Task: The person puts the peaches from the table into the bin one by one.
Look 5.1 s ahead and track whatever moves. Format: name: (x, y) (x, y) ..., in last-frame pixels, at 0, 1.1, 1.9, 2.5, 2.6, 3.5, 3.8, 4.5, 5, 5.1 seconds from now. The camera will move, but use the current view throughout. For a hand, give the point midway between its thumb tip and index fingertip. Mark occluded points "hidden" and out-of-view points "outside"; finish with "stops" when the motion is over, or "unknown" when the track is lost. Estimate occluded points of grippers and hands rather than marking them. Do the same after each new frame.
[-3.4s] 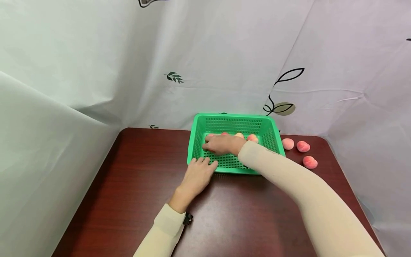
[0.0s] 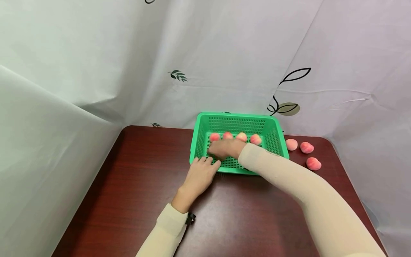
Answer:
right hand: (215, 159) (203, 154) (218, 144) (244, 142) (249, 142) (291, 149) (299, 153) (307, 161) stops

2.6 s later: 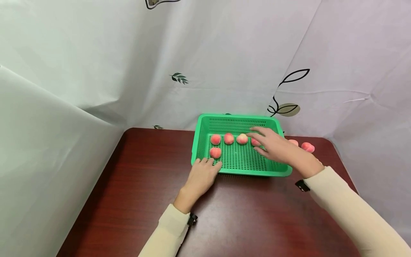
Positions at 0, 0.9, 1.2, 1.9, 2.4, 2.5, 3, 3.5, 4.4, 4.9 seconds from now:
right hand: (250, 142) (291, 149) (300, 153) (308, 161) (307, 163) (306, 163) (306, 165) (307, 165) (308, 164) (304, 156)

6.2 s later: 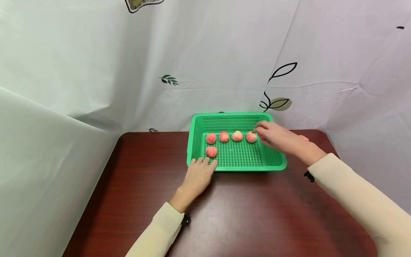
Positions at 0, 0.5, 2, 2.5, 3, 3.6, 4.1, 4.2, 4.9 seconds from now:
pink-red peach: (263, 136) hidden hidden hidden hidden hidden (224, 151) stops
right hand: (256, 138) (240, 141) (220, 148) (222, 149) unknown

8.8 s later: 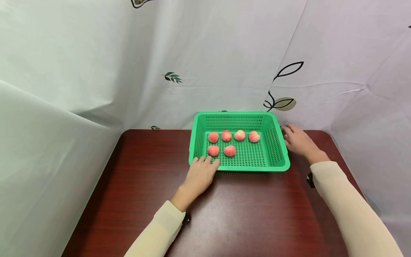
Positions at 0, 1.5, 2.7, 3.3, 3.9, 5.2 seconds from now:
pale pink peach: (287, 140) hidden (288, 137) (293, 125) (278, 123) (248, 138)
right hand: (283, 133) (283, 140) (285, 136) (286, 124) (271, 124) (243, 143)

